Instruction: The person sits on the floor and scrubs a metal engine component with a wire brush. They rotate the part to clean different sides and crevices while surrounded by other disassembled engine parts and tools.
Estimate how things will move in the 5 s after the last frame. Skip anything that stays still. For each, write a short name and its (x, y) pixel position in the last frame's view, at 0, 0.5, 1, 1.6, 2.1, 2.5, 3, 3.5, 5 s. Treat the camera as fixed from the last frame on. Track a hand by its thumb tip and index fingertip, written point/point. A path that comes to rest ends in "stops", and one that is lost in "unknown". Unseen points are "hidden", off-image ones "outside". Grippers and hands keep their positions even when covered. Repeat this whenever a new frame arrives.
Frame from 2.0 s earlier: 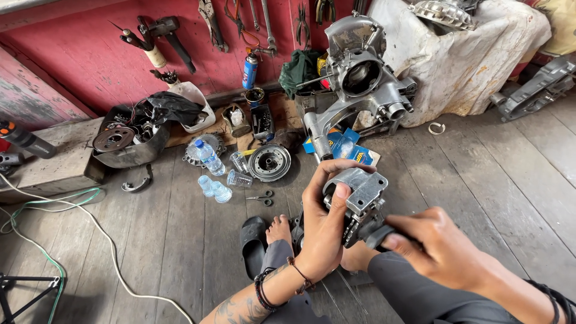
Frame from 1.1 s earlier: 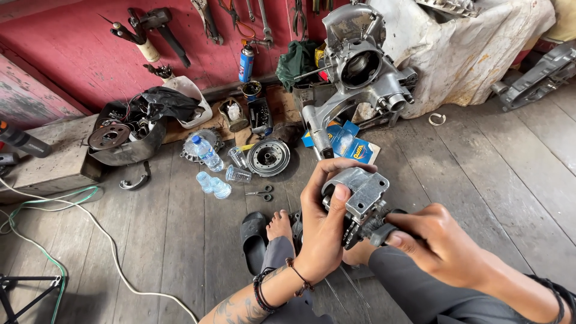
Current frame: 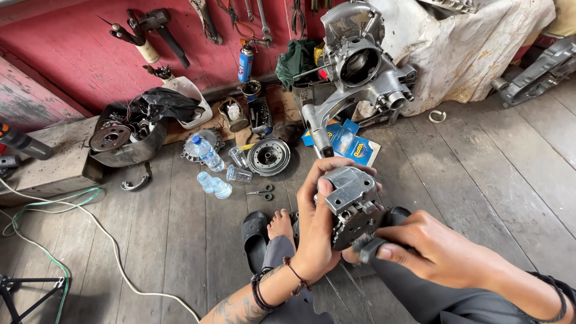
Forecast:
gray metal gear selector housing: (351, 205) (349, 204) (348, 204) (355, 200) (349, 199) (348, 198) (352, 201) (355, 201) (376, 205)
black-handled wire brush: (385, 247) (386, 241) (384, 243) (381, 242) (390, 227) (409, 220) (403, 221) (410, 222) (411, 228)
left hand: (325, 181)/(353, 171) (320, 179)/(349, 168) (321, 178)/(350, 169) (338, 180)/(356, 169) (324, 181)/(346, 167) (318, 169)/(346, 162) (327, 173)/(354, 167) (330, 172)/(358, 170) (365, 187)/(380, 178)
right hand: (377, 251)/(379, 256) (381, 246)/(390, 251) (377, 249)/(384, 254) (375, 250)/(394, 250) (383, 235)/(406, 235) (405, 230)/(418, 225) (398, 230)/(416, 225) (407, 231)/(424, 229) (404, 240)/(424, 232)

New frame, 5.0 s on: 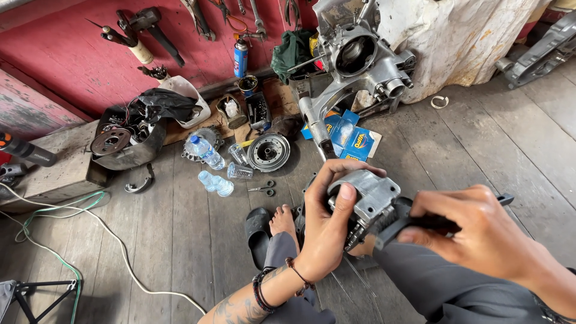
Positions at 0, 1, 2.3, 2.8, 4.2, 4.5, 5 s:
gray metal gear selector housing: (365, 203) (368, 207) (359, 205) (356, 201) (353, 198) (360, 191) (363, 188)
black-handled wire brush: (407, 223) (388, 245) (388, 239) (397, 228) (397, 226) (398, 208) (407, 200)
left hand: (351, 186)/(370, 174) (356, 189)/(368, 175) (342, 187)/(361, 172) (339, 184)/(359, 168) (334, 172)/(349, 161) (339, 159)/(351, 171) (344, 166)/(364, 165)
right hand: (400, 235)/(420, 227) (379, 256)/(398, 243) (380, 252)/(403, 241) (391, 239)/(408, 233) (389, 233)/(394, 227) (379, 245)/(390, 190) (372, 236)/(399, 183)

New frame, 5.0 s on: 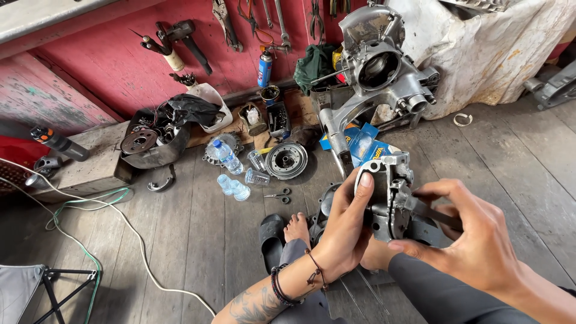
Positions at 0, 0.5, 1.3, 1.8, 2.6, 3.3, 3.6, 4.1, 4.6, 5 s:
gray metal gear selector housing: (385, 198) (386, 201) (406, 214) (385, 206) (382, 217) (382, 219) (379, 217) (383, 219) (379, 219) (378, 217)
black-handled wire brush: (428, 212) (448, 219) (491, 215) (439, 212) (425, 214) (425, 218) (424, 216) (429, 214) (435, 210) (433, 211)
left hand: (367, 174)/(387, 175) (380, 190)/(373, 174) (399, 211)/(395, 188) (406, 227)/(383, 181) (416, 241)/(377, 197) (415, 243)/(377, 201) (410, 240)/(374, 202) (417, 242)/(380, 200) (413, 242)/(375, 199) (412, 239)/(374, 197)
right hand: (391, 246)/(421, 196) (397, 239)/(414, 188) (445, 207)/(448, 213) (440, 220)/(453, 188) (421, 222)/(441, 218) (421, 224)/(446, 226) (419, 222)/(445, 227) (422, 217)/(449, 224) (430, 213)/(460, 221) (429, 215)/(453, 222)

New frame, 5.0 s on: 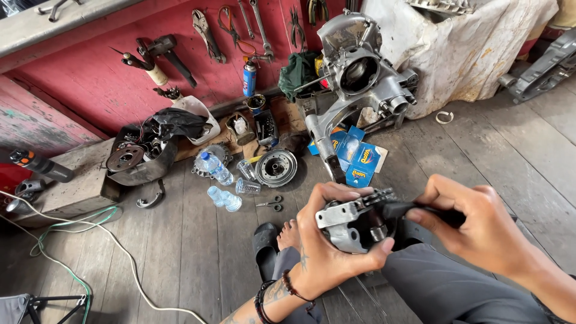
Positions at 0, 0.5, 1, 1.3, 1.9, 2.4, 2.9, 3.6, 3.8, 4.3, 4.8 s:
gray metal gear selector housing: (356, 221) (364, 227) (347, 219) (347, 217) (356, 221) (354, 221) (351, 220) (351, 229) (351, 230) (357, 236) (355, 236)
black-handled wire brush: (412, 210) (411, 218) (408, 201) (407, 199) (406, 208) (403, 209) (411, 199) (413, 208) (416, 203) (415, 214) (416, 214)
left hand: (390, 241)/(351, 201) (397, 248)/(365, 206) (381, 238)/(344, 200) (379, 235)/(343, 198) (387, 242)/(353, 202) (386, 242)/(350, 201) (382, 237)/(346, 199) (384, 251)/(346, 207) (386, 251)/(347, 207) (396, 260)/(354, 215) (392, 257)/(351, 214)
right hand: (409, 214)/(432, 219) (405, 221)/(419, 216) (406, 205)/(425, 207) (405, 204)/(423, 206) (400, 213)/(423, 218) (399, 215)/(423, 221) (406, 204)/(429, 210) (407, 215)/(432, 220) (412, 209)/(436, 211) (407, 225)/(436, 226) (410, 224)/(436, 224)

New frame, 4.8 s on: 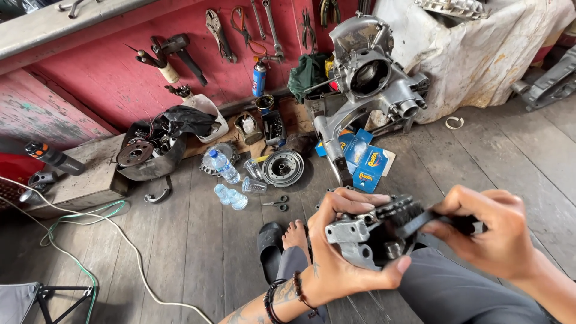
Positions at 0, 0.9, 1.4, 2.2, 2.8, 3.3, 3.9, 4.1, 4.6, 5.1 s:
gray metal gear selector housing: (369, 234) (372, 233) (370, 235) (373, 239) (371, 227) (370, 222) (371, 221) (377, 227) (372, 224) (370, 224)
black-handled wire brush: (428, 216) (428, 214) (432, 208) (428, 223) (425, 213) (435, 202) (434, 201) (426, 215) (428, 208) (432, 205)
left hand: (406, 257)/(365, 213) (408, 254)/(367, 210) (408, 257)/(366, 211) (413, 265)/(371, 215) (397, 246)/(370, 203) (400, 241)/(367, 205) (399, 241)/(366, 204) (404, 247)/(371, 209) (398, 242)/(365, 205) (399, 242)/(364, 207)
right hand: (422, 226)/(448, 227) (422, 222)/(449, 225) (426, 217)/(449, 216) (424, 229)/(446, 230) (421, 217)/(447, 223) (431, 204)/(456, 211) (429, 208)/(452, 207) (426, 220)/(453, 219) (430, 213)/(454, 215) (428, 209)/(456, 211)

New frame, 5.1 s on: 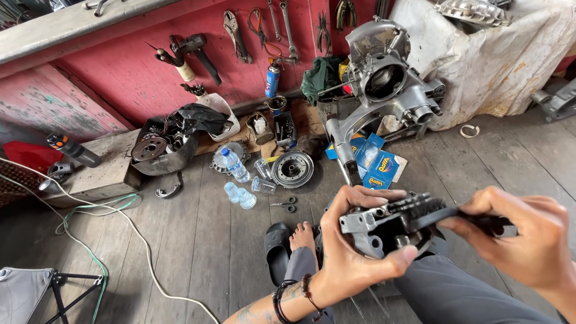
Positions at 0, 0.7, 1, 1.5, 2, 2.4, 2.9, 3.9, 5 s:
gray metal gear selector housing: (384, 228) (383, 224) (382, 223) (387, 229) (390, 230) (389, 228) (378, 213) (378, 233) (380, 230)
black-handled wire brush: (445, 213) (449, 207) (445, 208) (441, 219) (439, 224) (444, 219) (501, 187) (450, 236) (447, 236)
left hand: (413, 248)/(378, 211) (409, 244)/(377, 206) (409, 244)/(376, 207) (413, 248)/(381, 211) (416, 250)/(384, 212) (415, 249)/(382, 210) (368, 215)/(358, 193) (359, 202)/(375, 186) (385, 233)/(360, 187)
right hand: (442, 217)/(471, 221) (448, 213)/(478, 215) (444, 212)/(474, 219) (439, 224)/(472, 229) (437, 229)/(474, 235) (442, 225)/(480, 231) (497, 187)/(507, 195) (450, 246)/(448, 230) (445, 244)/(458, 247)

